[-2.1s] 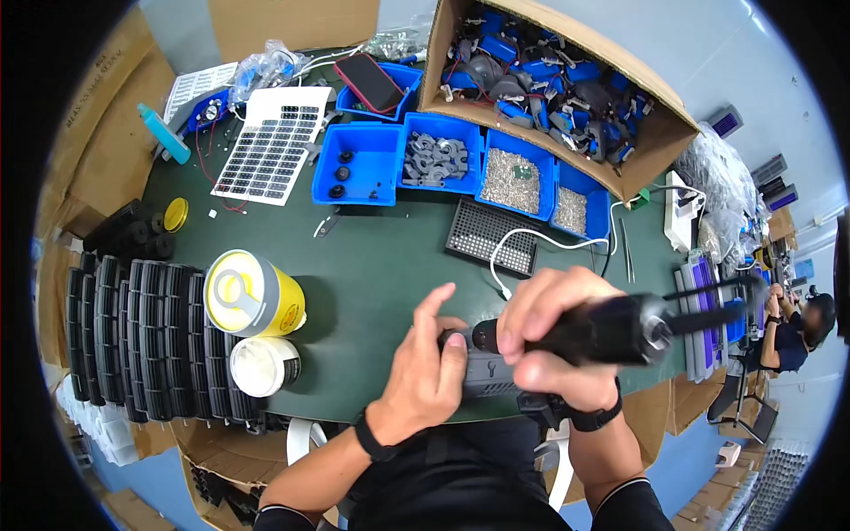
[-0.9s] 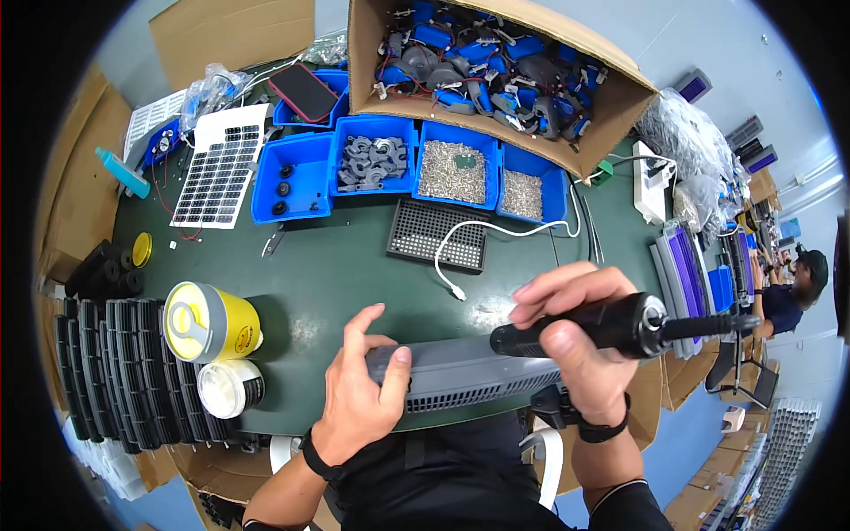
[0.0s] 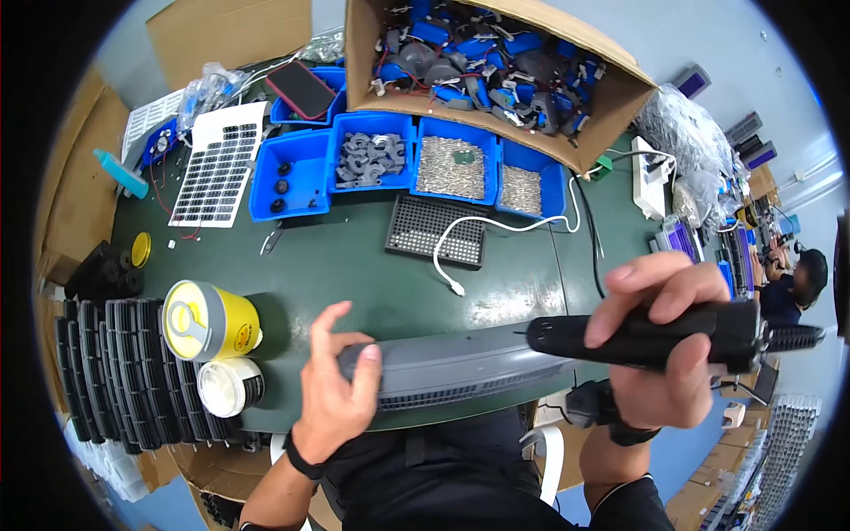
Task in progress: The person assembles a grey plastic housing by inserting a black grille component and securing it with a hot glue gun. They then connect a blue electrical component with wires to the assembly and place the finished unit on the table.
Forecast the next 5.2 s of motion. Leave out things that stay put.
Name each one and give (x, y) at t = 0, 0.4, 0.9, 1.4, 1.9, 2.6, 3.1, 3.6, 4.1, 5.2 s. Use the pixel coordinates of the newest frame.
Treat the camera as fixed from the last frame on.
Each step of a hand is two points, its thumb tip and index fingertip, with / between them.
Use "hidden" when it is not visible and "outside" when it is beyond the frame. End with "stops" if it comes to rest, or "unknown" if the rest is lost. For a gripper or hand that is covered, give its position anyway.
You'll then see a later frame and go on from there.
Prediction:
black electric screwdriver: (637, 337) (634, 297) (618, 313) (674, 295) (573, 274) stops
assembled grey and purple tower fan: (458, 368) (449, 365) (448, 365) (450, 367) (461, 385) (446, 362) (441, 362) (645, 442) (584, 399) hidden
left hand: (366, 353)/(342, 304) (341, 357)/(323, 310) (344, 361)/(321, 315) (361, 375)/(318, 317) (377, 423)/(352, 378) (302, 348)/(335, 335) (297, 350)/(334, 334) (489, 462)/(497, 399) (436, 382)/(440, 363) (414, 412)/(418, 387)
right hand: (687, 347)/(650, 300) (638, 280)/(633, 268) (604, 306)/(618, 294) (765, 234)/(720, 221) (577, 251)/(589, 229) (538, 360)/(544, 310) (541, 355)/(544, 306) (756, 457)/(748, 402) (588, 404)/(612, 395) (544, 419)/(557, 405)

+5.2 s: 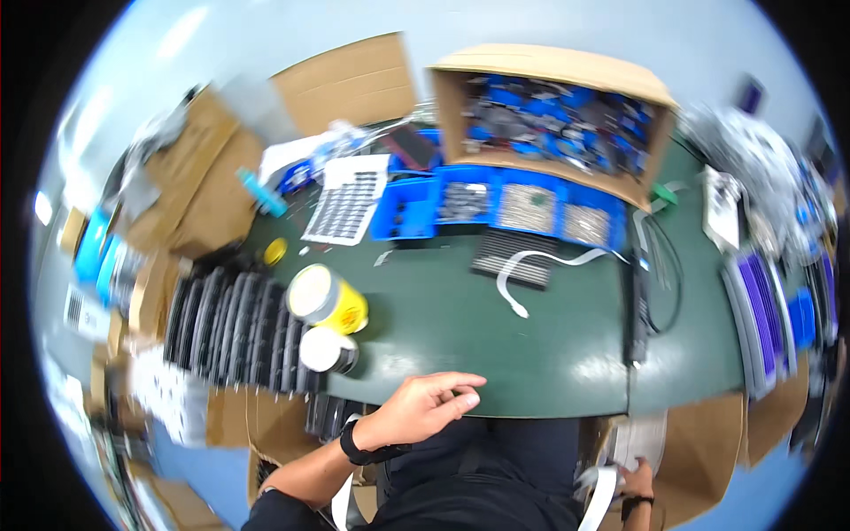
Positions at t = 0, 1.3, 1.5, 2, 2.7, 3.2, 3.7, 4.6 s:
grey plastic housing half-shell: hidden hidden hidden hidden (275, 449) (236, 442) (543, 305) (523, 316)
grey plastic housing half-shell: hidden hidden hidden hidden (259, 480) outside (535, 418) (523, 376)
left hand: (470, 402)/(480, 383) (340, 444)/(337, 432) (340, 442)/(342, 437) (346, 448)/(347, 442) (264, 456)/(261, 461) (164, 480)/(169, 453) (619, 318)/(608, 337) (483, 355)/(490, 325)
right hand: (619, 470)/(636, 459) (484, 439)/(462, 374) (481, 441)/(470, 374) (475, 443)/(468, 374) (446, 459)/(424, 410) (502, 484)/(486, 425) (651, 415)/(658, 319) (607, 370)/(635, 297)

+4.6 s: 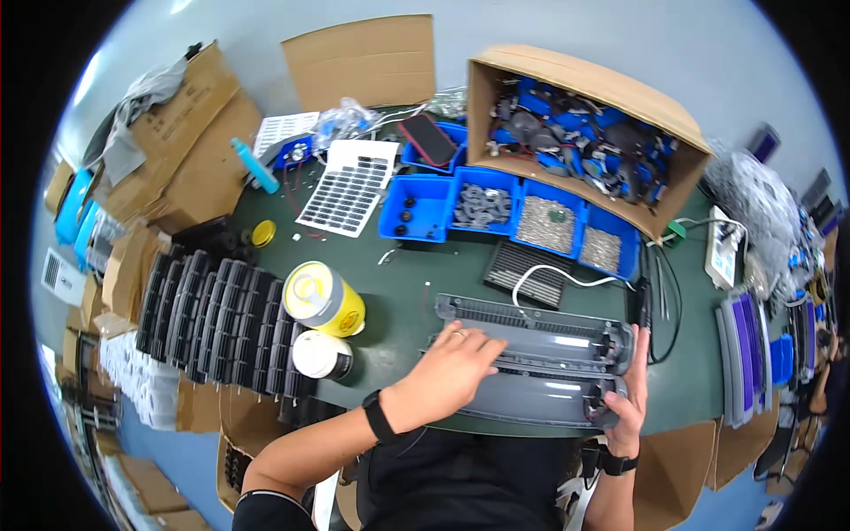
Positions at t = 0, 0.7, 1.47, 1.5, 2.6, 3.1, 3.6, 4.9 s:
grey plastic housing half-shell: (534, 336) (528, 331) (524, 330) (523, 330) (530, 324) (531, 318) (533, 319) (499, 320)
grey plastic housing half-shell: (529, 396) (514, 392) (515, 392) (514, 392) (521, 379) (521, 379) (522, 380) (500, 381)
black cylindrical fan rotor: hidden hidden hidden hidden (224, 302) (222, 303) (288, 328) (280, 322)
left hand: (489, 371)/(499, 341) (405, 340)/(429, 317) (414, 339)/(420, 332) (417, 339)/(419, 333) (246, 354)/(216, 338) (231, 343)/(205, 332) (314, 384)/(273, 364) (294, 384)/(259, 359)
right hand: (612, 397)/(640, 328) (614, 393)/(636, 322) (614, 393)/(636, 324) (615, 392)/(636, 323) (616, 381)/(635, 320) (619, 381)/(636, 319) (618, 381)/(637, 319) (598, 376)/(610, 310)

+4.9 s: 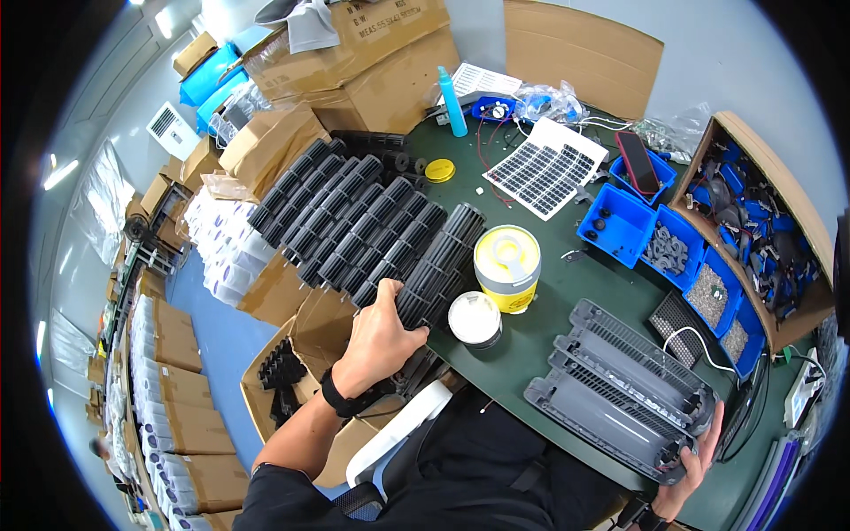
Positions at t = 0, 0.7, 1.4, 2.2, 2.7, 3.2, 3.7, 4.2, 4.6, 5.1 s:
grey plastic housing half-shell: (635, 361) (590, 336) (594, 344) (651, 382) (660, 384) (664, 383) (668, 382) (665, 384) (657, 397) (674, 400)
grey plastic housing half-shell: (607, 416) (560, 391) (569, 423) (604, 444) (608, 446) (614, 442) (618, 437) (615, 437) (619, 441) (635, 448)
black cylindrical fan rotor: (440, 265) (406, 240) (571, 394) (613, 403) (613, 415) (614, 408) (651, 385) (645, 384) (648, 379) (639, 381)
black cylindrical fan rotor: (449, 276) (422, 252) (570, 410) (622, 422) (613, 435) (613, 429) (622, 434) stops
left hand: (423, 332)/(396, 291) (396, 308)/(369, 278) (496, 394)/(530, 358) (541, 407)/(577, 369) (548, 410)/(590, 377) (552, 404)/(591, 371) (596, 376)/(630, 351) (596, 376)/(629, 354) (603, 388)/(631, 349) (624, 370)/(613, 339)
right hand: (688, 449)/(718, 397) (647, 422)/(681, 361) (648, 431)/(666, 380) (676, 464)/(692, 446) (668, 447)/(696, 427) (668, 449)/(698, 424) (667, 452)/(700, 423) (658, 466)/(698, 419) stops

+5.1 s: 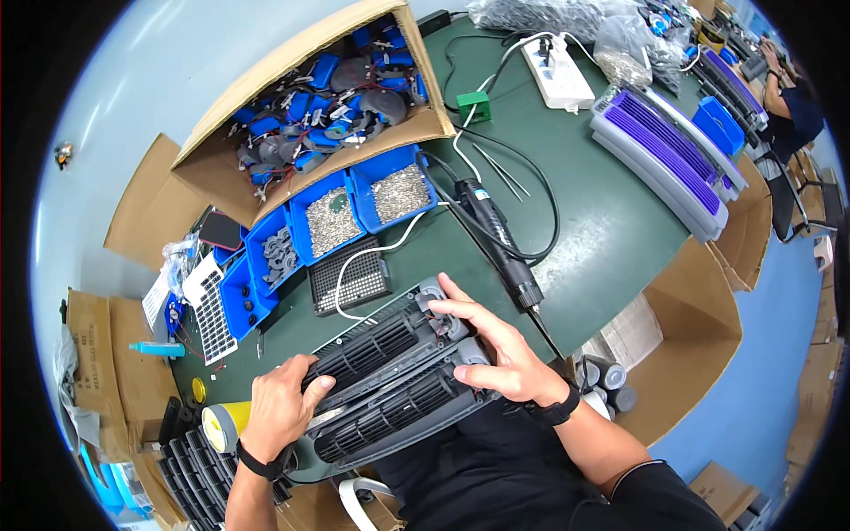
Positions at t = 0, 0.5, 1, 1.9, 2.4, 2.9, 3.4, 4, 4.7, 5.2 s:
grey plastic housing half-shell: (376, 345) (378, 344) (376, 337) (378, 342) (372, 342) (356, 341) (364, 342) (361, 346) (367, 343) (367, 341)
grey plastic housing half-shell: (398, 416) (401, 414) (401, 413) (397, 418) (410, 404) (404, 389) (413, 383) (408, 397) stops
black cylindrical fan rotor: (386, 416) (386, 416) (386, 416) (386, 416) (386, 416) (388, 400) (408, 389) (395, 398) stops
left hand: (331, 378)/(312, 367) (332, 378)/(315, 365) (343, 374)/(320, 355) (358, 377)/(335, 356) (347, 373)/(334, 357) (352, 434)/(339, 411) (361, 429)/(344, 405) (369, 434)/(343, 407) (364, 430)/(338, 406) (363, 427)/(340, 406)
right hand: (463, 377)/(434, 304) (462, 376)/(435, 295) (465, 374)/(448, 282) (476, 379)/(450, 288) (454, 365)/(444, 279) (451, 356)/(441, 280) (453, 353)/(442, 281) (454, 361)/(443, 286) (449, 362)/(439, 285) (447, 361)/(437, 285)

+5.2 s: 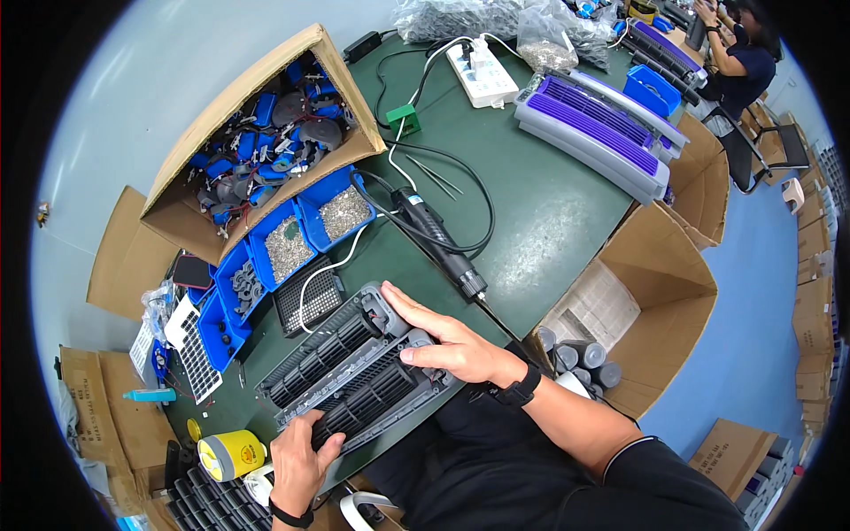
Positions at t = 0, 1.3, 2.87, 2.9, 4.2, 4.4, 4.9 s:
grey plastic housing half-shell: (329, 350) (322, 360) (359, 336) (358, 336) (358, 341) stops
grey plastic housing half-shell: (373, 400) (372, 398) (398, 385) (399, 386) (396, 393) stops
black cylindrical fan rotor: (365, 401) (368, 398) (394, 384) stops
left hand: (344, 436)/(319, 419) (339, 426)/(329, 414) (358, 424)/(313, 421) (360, 424)/(315, 421) (242, 324)/(237, 322) (239, 322)/(232, 320) (224, 325)/(216, 318)
right hand: (405, 358)/(386, 290) (417, 353)/(390, 282) (464, 335)/(439, 260) (463, 337)/(439, 260) (477, 342)/(440, 275) stops

